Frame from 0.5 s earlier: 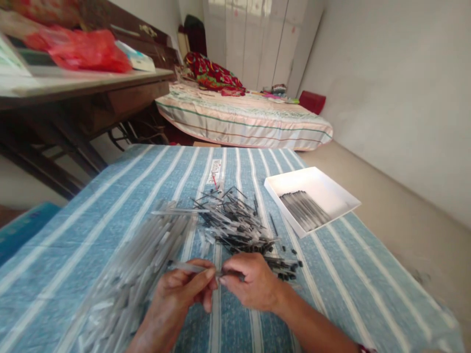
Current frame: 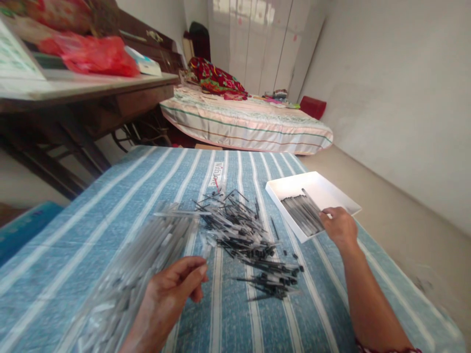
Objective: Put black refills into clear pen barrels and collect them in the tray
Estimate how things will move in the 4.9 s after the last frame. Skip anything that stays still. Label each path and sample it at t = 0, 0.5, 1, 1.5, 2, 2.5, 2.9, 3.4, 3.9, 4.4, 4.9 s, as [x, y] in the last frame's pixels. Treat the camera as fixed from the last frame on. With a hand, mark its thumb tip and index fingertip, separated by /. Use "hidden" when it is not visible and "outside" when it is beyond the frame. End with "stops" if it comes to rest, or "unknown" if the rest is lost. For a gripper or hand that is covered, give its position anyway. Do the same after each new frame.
clear pen barrel: [315, 204] [314, 211] [312, 215] hidden hidden hidden hidden hidden hidden hidden hidden
left hand: [209, 266]/[208, 265] [205, 267]/[205, 265] [196, 266]/[196, 264] [202, 264]/[205, 260] [210, 262]/[207, 264] [203, 262]/[202, 259] [179, 259]/[178, 262] [185, 261]/[185, 263] [188, 266]/[191, 266] [198, 276]/[201, 276] [196, 279]/[202, 269]
right hand: [322, 212]/[322, 213] [320, 216]/[320, 216] [319, 219]/[320, 221] [290, 223]/[288, 222] [252, 255]/[249, 262] [247, 261]/[247, 267] [243, 266]/[243, 273] [238, 266]/[235, 272] [229, 253]/[230, 258] [236, 259]/[238, 267] [245, 255]/[243, 258]

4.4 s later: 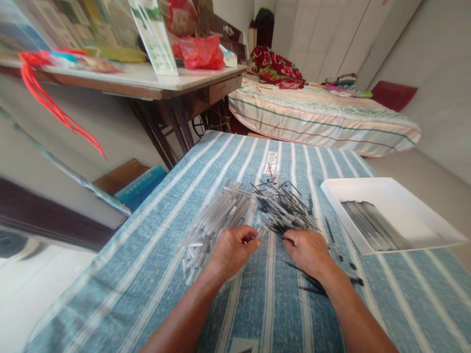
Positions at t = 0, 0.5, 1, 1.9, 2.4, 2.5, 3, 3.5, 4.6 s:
clear pen barrel: [254, 238] [255, 237] [258, 241] [257, 235] [258, 236] [261, 238] [268, 247] stops
black pen refill: hidden hidden hidden hidden hidden [272, 236] [279, 238] [280, 245] [278, 242]
left hand: [259, 241]/[260, 242] [257, 242]/[261, 237] [260, 251]/[264, 253] [264, 241]/[260, 238] [265, 243]/[262, 243] [268, 247]/[267, 246] [271, 256]/[273, 257] stops
right hand: [288, 239]/[288, 246] [299, 238]/[295, 240] [302, 236]/[298, 242] [268, 239]/[263, 236] [268, 242]/[270, 246] [272, 240]/[273, 244] [285, 242]/[281, 239] [284, 246]/[281, 246] [283, 240]/[281, 243]

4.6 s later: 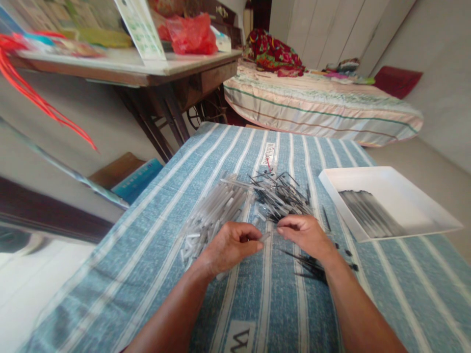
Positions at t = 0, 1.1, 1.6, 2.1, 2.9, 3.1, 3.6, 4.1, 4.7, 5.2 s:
clear pen barrel: [263, 238] [259, 226] [274, 245] [296, 261] [281, 251] [277, 246] [276, 247] [276, 248] stops
bunch of black pen refills: hidden [318, 262] [292, 243] [297, 241] [297, 241] hidden hidden hidden hidden hidden
left hand: [266, 247]/[266, 249] [265, 233]/[265, 232] [278, 254]/[275, 256] [291, 281]/[292, 279] [284, 259]/[280, 259] [281, 254]/[278, 255] [276, 254]/[278, 258] [278, 253]/[279, 259] [272, 255]/[278, 263] [272, 258]/[277, 264]
right hand: [278, 230]/[276, 233] [352, 257]/[353, 244] [300, 218]/[308, 208] [339, 246]/[332, 246] [311, 246]/[308, 247] [301, 243]/[292, 241] [287, 246]/[285, 245] [286, 247]/[283, 248] [285, 249]/[281, 245] [283, 244]/[291, 261]

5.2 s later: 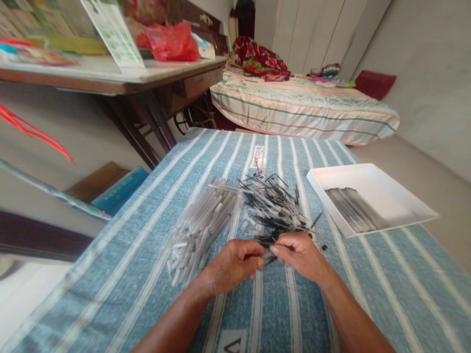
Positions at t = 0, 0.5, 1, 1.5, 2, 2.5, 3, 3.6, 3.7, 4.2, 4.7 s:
clear pen barrel: [266, 255] [267, 254] [267, 254] [266, 255] [267, 254] [267, 249] [262, 246] [222, 219] [220, 218] [226, 222] [227, 222]
left hand: [262, 263]/[268, 268] [262, 262]/[266, 266] [263, 263]/[267, 266] [265, 263]/[266, 267] [262, 261]/[266, 266] [263, 256]/[267, 265] [258, 250]/[257, 256] [228, 217]/[225, 224] [227, 216]/[222, 222] [226, 216]/[223, 217] [226, 216]/[222, 217]
right hand: [272, 247]/[281, 264] [273, 245]/[278, 259] [272, 245]/[281, 263] [271, 249]/[280, 263] [271, 252]/[279, 262] [269, 245]/[283, 262] [273, 237]/[283, 258] [254, 237]/[257, 239] [255, 236]/[257, 237] [254, 242]/[255, 247] [257, 242]/[256, 245]

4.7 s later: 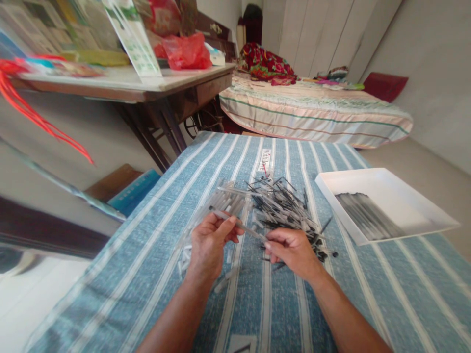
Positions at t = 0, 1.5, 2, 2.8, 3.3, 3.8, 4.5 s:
clear pen barrel: [238, 225] [236, 226] [254, 220] [378, 207] hidden hidden hidden
left hand: [238, 218]/[233, 220] [248, 224]/[244, 227] [263, 230]/[259, 232] [265, 235]/[261, 232] [253, 231]/[251, 227] [229, 223]/[231, 224] [241, 222]/[240, 228]
right hand: [267, 245]/[266, 248] [262, 242]/[263, 251] [274, 233]/[275, 241] [391, 214]/[391, 221] [367, 212]/[364, 215] [329, 233]/[315, 225] [335, 234]/[325, 234]

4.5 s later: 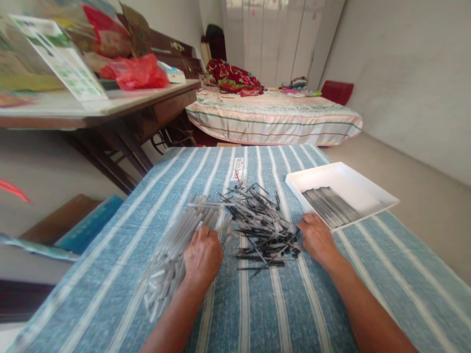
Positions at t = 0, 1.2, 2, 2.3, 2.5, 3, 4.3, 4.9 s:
clear pen barrel: hidden [256, 244] [262, 249] [261, 251] [250, 251] [255, 252] [269, 265] [269, 270]
black pen refill: hidden [293, 220] [286, 231] [269, 242] hidden hidden hidden hidden
left hand: [215, 239]/[215, 245] [243, 258]/[246, 261] [248, 263]/[255, 260] [250, 268]/[251, 272] [251, 265]/[250, 268] [253, 269]/[250, 276] [255, 283]/[255, 294] [259, 296]/[255, 299]
right hand: [307, 232]/[299, 233] [296, 221]/[298, 226] [287, 231]/[286, 233] [283, 246]/[280, 237] [300, 247]/[299, 249] [301, 250]/[301, 257] [286, 254]/[285, 252] [283, 259]/[281, 254]

